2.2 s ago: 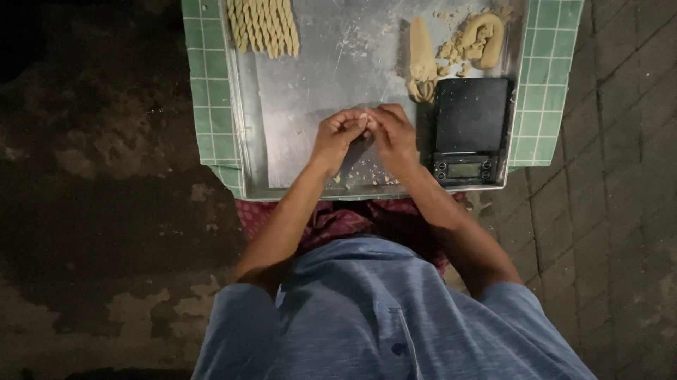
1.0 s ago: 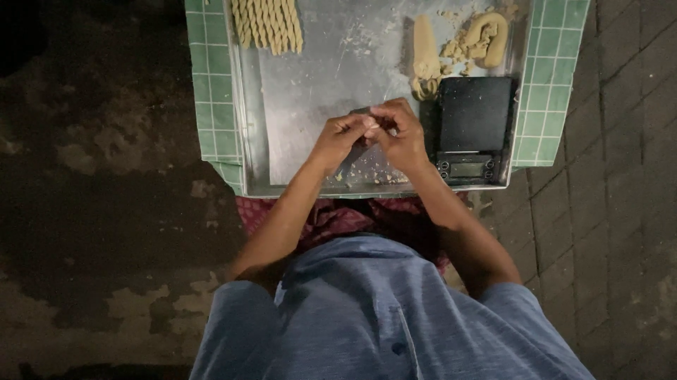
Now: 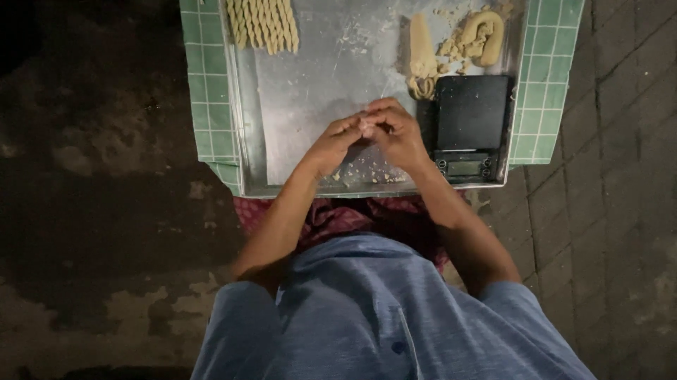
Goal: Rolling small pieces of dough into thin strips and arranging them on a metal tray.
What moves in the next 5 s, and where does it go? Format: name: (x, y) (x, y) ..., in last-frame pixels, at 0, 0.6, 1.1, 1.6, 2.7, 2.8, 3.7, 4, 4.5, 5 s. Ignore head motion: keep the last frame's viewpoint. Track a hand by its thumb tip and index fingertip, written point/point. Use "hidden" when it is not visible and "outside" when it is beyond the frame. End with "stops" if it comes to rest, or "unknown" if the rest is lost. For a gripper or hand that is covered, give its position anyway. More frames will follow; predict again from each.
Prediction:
left hand: (364, 121)/(371, 124) (365, 120)/(370, 124) (363, 118)/(373, 126) (371, 127)/(372, 136) (364, 116)/(375, 130) (362, 113)/(374, 125) (367, 119)/(375, 133) (368, 127)/(368, 146) (370, 136)/(380, 139) (371, 131)/(375, 143)

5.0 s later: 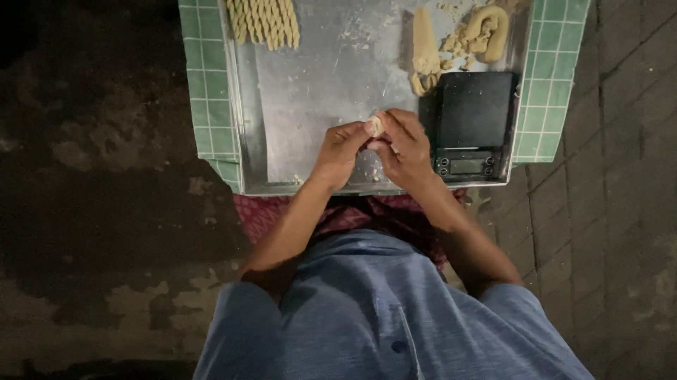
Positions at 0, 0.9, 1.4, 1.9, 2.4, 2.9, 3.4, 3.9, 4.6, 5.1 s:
small piece of pale dough: (376, 126) (371, 131) (377, 144) (371, 137) (373, 150) (376, 143) (377, 152) (369, 138) (376, 145) (374, 143)
left hand: (371, 126)/(375, 138) (375, 139)/(377, 152) (375, 143)/(375, 164) (374, 136)/(374, 159) (373, 149)/(379, 163) (370, 140)/(378, 157) (369, 150)/(384, 161) (372, 141)/(362, 165) (380, 155)/(372, 157) (373, 144)/(379, 150)
right hand: (372, 136)/(376, 115) (376, 142)/(375, 125) (373, 157)/(374, 137) (376, 140)/(374, 137) (372, 159)/(370, 140) (371, 150)/(376, 130) (379, 157)/(378, 144) (370, 154)/(373, 134) (382, 145)/(380, 141) (376, 147)/(378, 138)

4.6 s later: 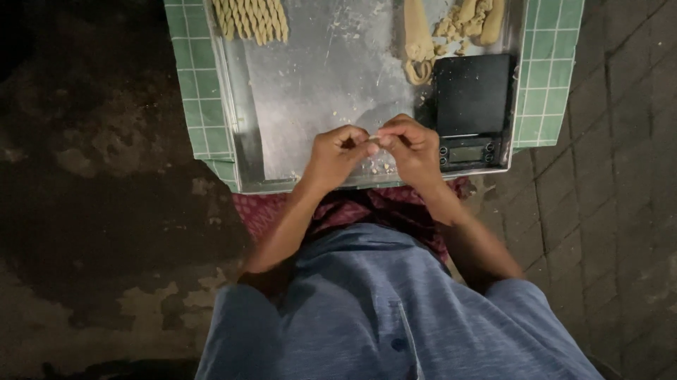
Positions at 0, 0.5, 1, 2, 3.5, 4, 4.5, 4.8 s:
left hand: (377, 149)/(369, 151) (370, 138)/(376, 144) (368, 148)/(375, 158) (371, 150)/(379, 153) (370, 153)/(363, 169) (368, 140)/(376, 158) (371, 152)/(386, 157) (364, 144)/(381, 150)
right hand: (379, 138)/(377, 135) (372, 141)/(374, 132) (370, 147)/(370, 138) (375, 143)/(373, 132) (372, 157)/(366, 144) (370, 144)/(370, 134) (371, 149)/(370, 142) (372, 149)/(369, 132)

